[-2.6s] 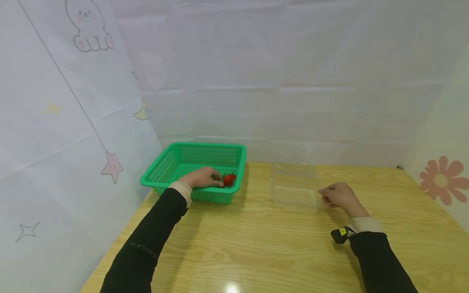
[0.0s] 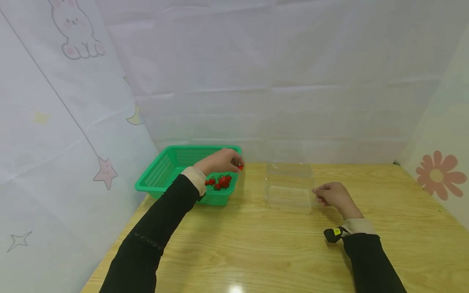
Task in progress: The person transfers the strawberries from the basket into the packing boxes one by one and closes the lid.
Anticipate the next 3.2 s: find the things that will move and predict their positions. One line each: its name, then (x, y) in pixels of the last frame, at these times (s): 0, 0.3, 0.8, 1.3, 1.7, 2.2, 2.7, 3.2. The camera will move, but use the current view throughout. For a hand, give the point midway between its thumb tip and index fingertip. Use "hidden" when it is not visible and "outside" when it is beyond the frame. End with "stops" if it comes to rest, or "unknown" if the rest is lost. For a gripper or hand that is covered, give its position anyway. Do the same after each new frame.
small red cherry with stem: (240, 168) (267, 179) (286, 191) (284, 196) (284, 199) stops
left hand: (247, 172) (274, 182) (292, 194) (290, 199) (290, 201) (289, 202) (291, 195) (272, 174)

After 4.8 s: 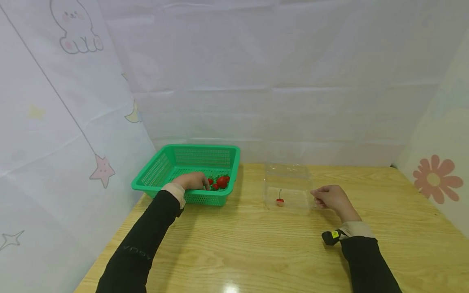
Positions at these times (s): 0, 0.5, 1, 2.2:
left hand: (211, 191) (212, 190) (214, 190) (217, 181)

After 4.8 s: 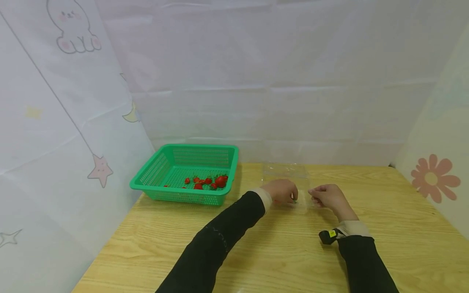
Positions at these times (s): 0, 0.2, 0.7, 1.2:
left hand: (302, 203) (302, 203) (303, 201) (282, 185)

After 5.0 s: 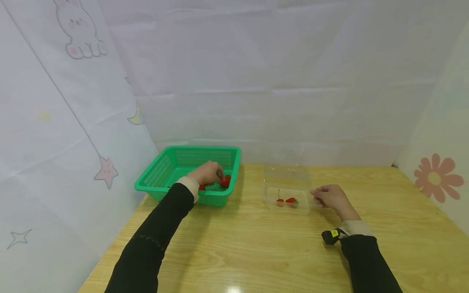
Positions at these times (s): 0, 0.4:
small red strawberry: (221, 178) (238, 168)
left hand: (228, 182) (246, 173)

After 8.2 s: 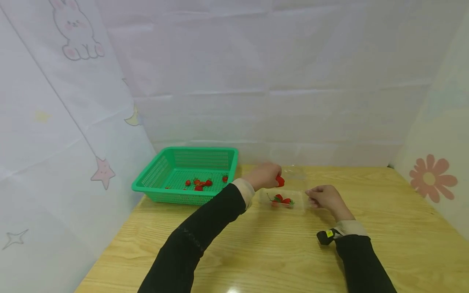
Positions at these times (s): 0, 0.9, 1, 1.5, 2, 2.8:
large red strawberry: (279, 181) (283, 191) stops
left hand: (282, 182) (288, 191) (287, 192) (288, 193) (290, 191) (264, 161)

